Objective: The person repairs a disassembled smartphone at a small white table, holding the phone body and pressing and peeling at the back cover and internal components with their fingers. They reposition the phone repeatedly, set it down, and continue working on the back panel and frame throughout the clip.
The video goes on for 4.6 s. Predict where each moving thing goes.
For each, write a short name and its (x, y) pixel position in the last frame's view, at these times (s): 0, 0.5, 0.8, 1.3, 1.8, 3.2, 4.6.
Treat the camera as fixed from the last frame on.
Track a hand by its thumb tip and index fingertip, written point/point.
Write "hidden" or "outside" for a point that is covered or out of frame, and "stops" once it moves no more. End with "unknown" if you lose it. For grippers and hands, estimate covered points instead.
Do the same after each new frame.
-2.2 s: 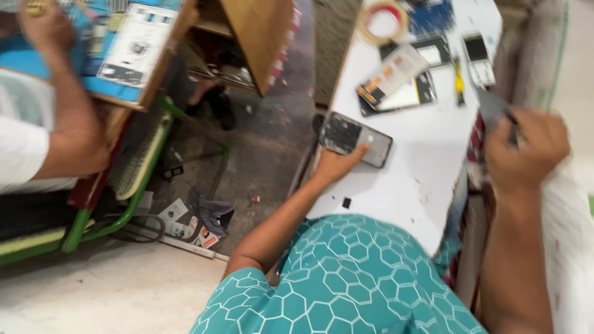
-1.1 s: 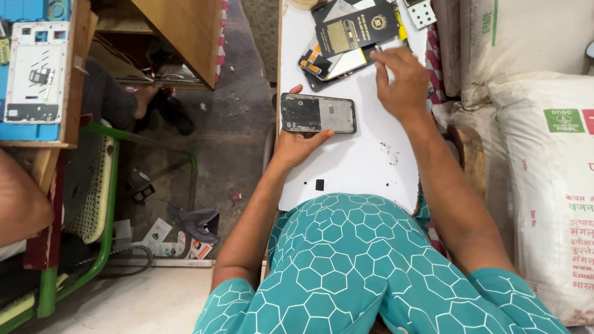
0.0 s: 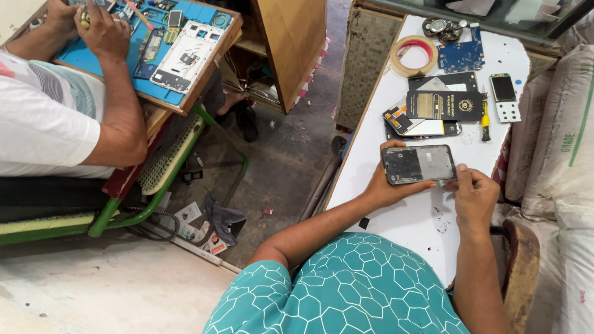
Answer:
gray and black smartphone frame: (419, 164) (434, 173) (427, 178) (429, 180) (426, 180) (425, 185) (422, 179)
small thin metal blade: hidden hidden hidden hidden (465, 162) (472, 159) (459, 150)
left hand: (431, 189)/(413, 148) (420, 192)/(424, 159) (423, 166)/(446, 173) (428, 148)/(460, 164) (419, 145)/(455, 161) (423, 156)/(450, 152) (422, 154)/(450, 169)
right hand: (460, 168)/(453, 171) (476, 173)/(470, 172) (472, 167)/(465, 167) (473, 160)/(465, 158) (469, 163)/(467, 159) (469, 163)/(473, 158) (459, 152)/(462, 148)

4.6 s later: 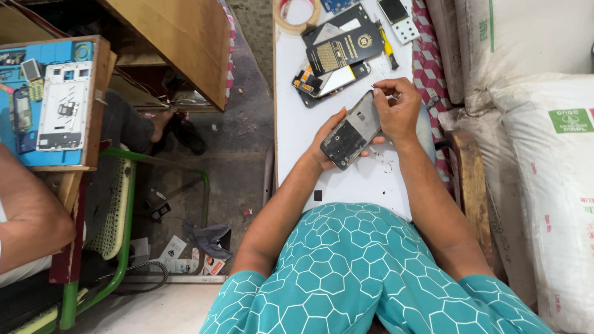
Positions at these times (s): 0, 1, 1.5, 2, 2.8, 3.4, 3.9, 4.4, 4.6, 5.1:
small thin metal blade: (374, 88) (371, 93) (372, 93) (370, 94) (369, 97) (365, 98) (366, 98) (368, 96) stops
right hand: (376, 90)/(376, 85) (373, 94)/(375, 92) (372, 94)/(376, 93) (372, 95)/(374, 94) (370, 99)/(373, 96) (366, 101)/(368, 100) (368, 100)/(371, 98) (365, 103)/(369, 101) (369, 97)/(372, 97) (371, 95)/(372, 95)

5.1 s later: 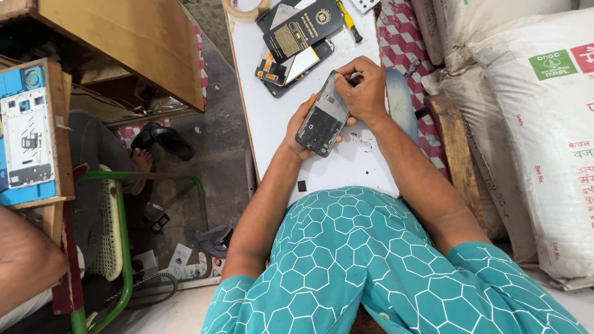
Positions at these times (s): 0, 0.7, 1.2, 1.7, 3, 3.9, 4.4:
right hand: (337, 75)/(339, 74) (330, 86)/(334, 83) (326, 103)/(325, 98) (337, 72)/(339, 67) (326, 92)/(324, 87) (333, 80)/(333, 75) (334, 83)/(335, 80)

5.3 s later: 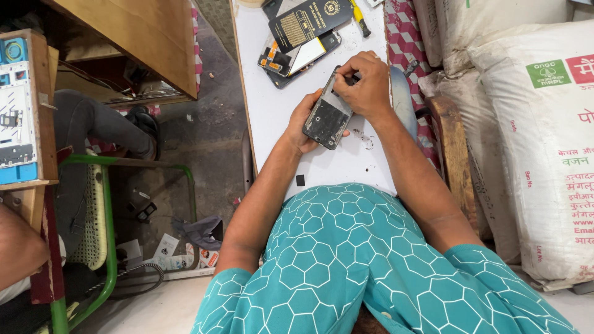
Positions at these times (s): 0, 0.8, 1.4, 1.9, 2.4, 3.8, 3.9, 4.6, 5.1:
right hand: (338, 76)/(343, 75) (343, 68)/(346, 70) (338, 79)/(342, 78) (335, 89)/(337, 87) (339, 84)/(341, 82) (338, 83)/(343, 82) (343, 76)/(347, 76) (331, 96)/(333, 93) (335, 90)/(336, 86)

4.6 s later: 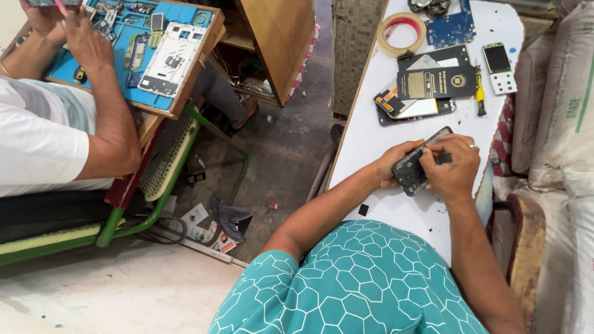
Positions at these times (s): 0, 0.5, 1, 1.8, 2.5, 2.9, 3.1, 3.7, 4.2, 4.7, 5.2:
small thin metal blade: hidden hidden (430, 144) (420, 149) (426, 144) (427, 144) (423, 147) (426, 143) (431, 139) (429, 145) (421, 153)
left hand: (420, 139)/(445, 152) (415, 134)/(438, 152) (415, 139)/(436, 153) (415, 140)/(432, 157) (414, 140)/(434, 153) (414, 139)/(436, 152) (415, 139)/(437, 153) (416, 140)/(437, 151) (414, 141)/(433, 155) (416, 141)/(438, 154) (414, 144)/(432, 161)

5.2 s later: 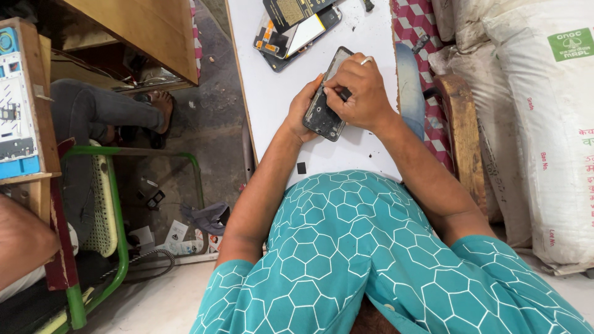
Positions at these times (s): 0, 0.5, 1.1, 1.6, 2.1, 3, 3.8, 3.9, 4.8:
gray and black smartphone frame: (332, 95) (333, 91) (327, 91) (325, 92) (329, 89) (325, 84) (334, 88) (337, 90) (325, 108)
small thin metal blade: (323, 86) (334, 75) (347, 61) (349, 62) (394, 34) (383, 41) (377, 54) (373, 64) (357, 61)
left hand: (318, 76)/(343, 85) (315, 73)/(338, 81) (313, 74)/(344, 71) (312, 75)/(345, 70) (310, 72)/(348, 64) (297, 65)/(340, 57) (313, 65)/(349, 59) (323, 68)/(353, 59) (328, 97)/(341, 67)
right hand: (328, 90)/(333, 88) (323, 95)/(326, 90) (353, 64)/(352, 59) (355, 66)/(354, 59) (395, 43)/(394, 38) (386, 46)/(386, 41) (378, 57)/(378, 53) (375, 62)/(374, 60) (360, 63)/(360, 59)

